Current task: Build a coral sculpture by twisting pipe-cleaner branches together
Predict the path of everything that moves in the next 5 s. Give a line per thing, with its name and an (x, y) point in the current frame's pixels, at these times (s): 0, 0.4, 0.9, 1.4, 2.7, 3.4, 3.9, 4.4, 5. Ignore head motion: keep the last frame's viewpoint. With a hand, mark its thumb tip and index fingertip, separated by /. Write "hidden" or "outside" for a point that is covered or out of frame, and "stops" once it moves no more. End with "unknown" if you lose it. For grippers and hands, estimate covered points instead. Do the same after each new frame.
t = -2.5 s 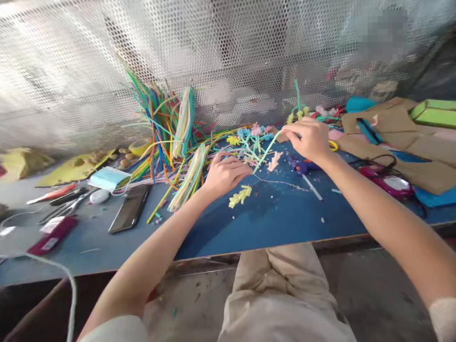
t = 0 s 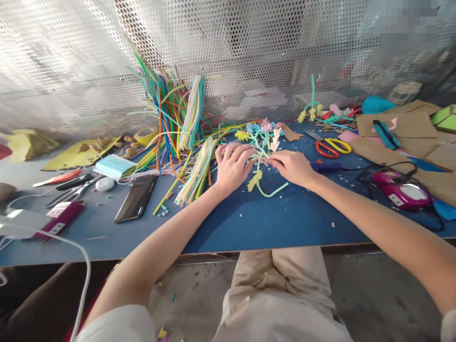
pipe-cleaner coral branch with mint stem and yellow and pink fronds: (259, 164) (263, 162) (262, 164) (268, 157) (265, 168) (262, 166) (261, 167) (255, 163) (260, 165)
left hand: (254, 161)/(256, 153) (254, 159)/(253, 162) (266, 170)/(261, 175) (256, 163)/(252, 169) (240, 160)/(254, 157) (253, 168)/(258, 159) (257, 168)/(259, 165) (249, 160)/(251, 158) (255, 164)/(256, 161)
right hand: (270, 161)/(266, 163) (278, 152)/(273, 156) (273, 155)/(273, 161) (280, 148)/(280, 155) (271, 162)/(279, 171) (271, 162)/(274, 170) (266, 167)/(267, 172) (272, 159)/(274, 153) (265, 159)/(262, 164)

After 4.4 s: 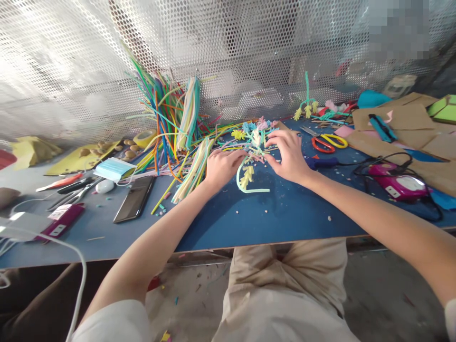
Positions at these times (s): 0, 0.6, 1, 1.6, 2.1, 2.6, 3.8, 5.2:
left hand: (244, 157)/(247, 155) (250, 161)/(251, 158) (253, 163)/(255, 157) (254, 163)/(253, 161) (255, 162)/(251, 166) (257, 163)/(254, 168) (250, 155)/(245, 160) (256, 164)/(258, 154)
right hand: (266, 155)/(268, 149) (259, 155)/(257, 161) (258, 155)/(260, 158) (259, 157)/(258, 159) (259, 157)/(261, 161) (260, 155)/(258, 159) (260, 158)/(261, 163) (260, 155)/(260, 157)

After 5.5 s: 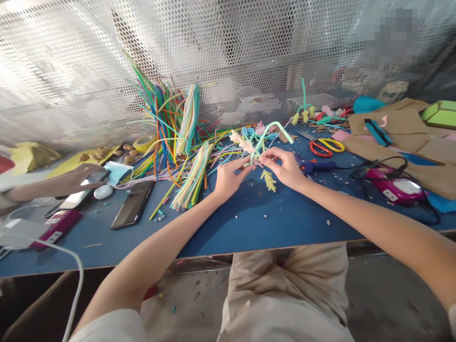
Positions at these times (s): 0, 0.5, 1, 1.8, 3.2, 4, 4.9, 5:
left hand: (255, 168)/(253, 158) (255, 169)/(253, 167) stops

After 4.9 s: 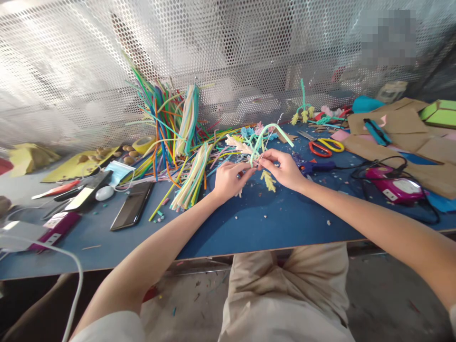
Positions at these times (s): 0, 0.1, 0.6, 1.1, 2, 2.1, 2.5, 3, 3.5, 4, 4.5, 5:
left hand: (254, 170)/(252, 170) (255, 170)/(252, 170) (255, 170)/(252, 172) (255, 170)/(252, 171) (255, 173)/(259, 179) (254, 173)/(258, 179) (254, 171)/(254, 178) (248, 166)/(251, 162) (250, 167)/(252, 162) (251, 169)/(252, 163) (251, 166)/(251, 170) (245, 157)/(250, 165)

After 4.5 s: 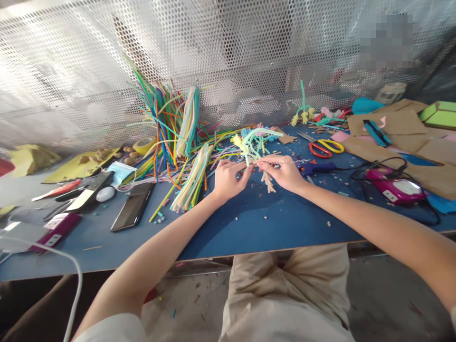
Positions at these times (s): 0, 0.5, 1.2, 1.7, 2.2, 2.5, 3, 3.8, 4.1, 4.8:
pipe-cleaner coral branch with mint stem and yellow and pink fronds: (254, 160) (249, 160) (249, 163) (251, 163) (251, 163) (250, 168) (245, 160) (256, 164) stops
left hand: (252, 167)/(251, 171) (246, 158)/(251, 166) (253, 163)/(248, 164) (255, 171)/(257, 174) (259, 172)/(257, 176) (259, 175)/(261, 180) (248, 163)/(248, 171) (253, 172)/(252, 170) (256, 172)/(253, 172) (258, 177)/(257, 167)
right hand: (258, 164)/(253, 165) (259, 164)/(254, 167) (256, 170)/(251, 174) (259, 162)/(256, 166) (259, 161)/(259, 165) (259, 165)/(259, 168) (265, 155)/(264, 150) (259, 163)/(257, 165) stops

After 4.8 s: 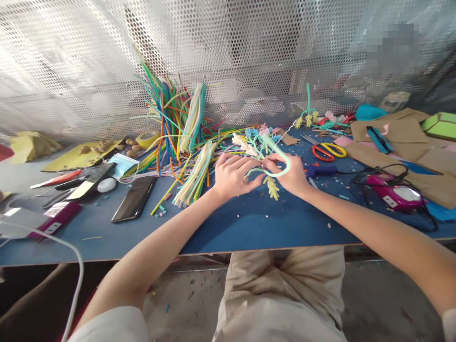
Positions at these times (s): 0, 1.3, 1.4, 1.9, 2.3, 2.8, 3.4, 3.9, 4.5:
pipe-cleaner coral branch with mint stem and yellow and pink fronds: (261, 163) (260, 161) (260, 161) (261, 159) (264, 165) (260, 159) (244, 148) (242, 146) (259, 157)
left hand: (262, 175)/(261, 166) (261, 163)/(257, 169) (263, 166)/(260, 173) (260, 165)/(258, 175) (265, 172)/(260, 185) (255, 160)/(255, 165) (241, 148)/(239, 152) (239, 147)/(240, 148) (256, 159)/(255, 163)
right hand: (263, 162)/(262, 165) (264, 160)/(262, 164) (264, 160)/(263, 163) (269, 160)/(256, 154) (266, 166)/(260, 166) (264, 163)/(262, 165) (253, 187)/(248, 188) (256, 187)/(250, 189) (265, 161)/(263, 154)

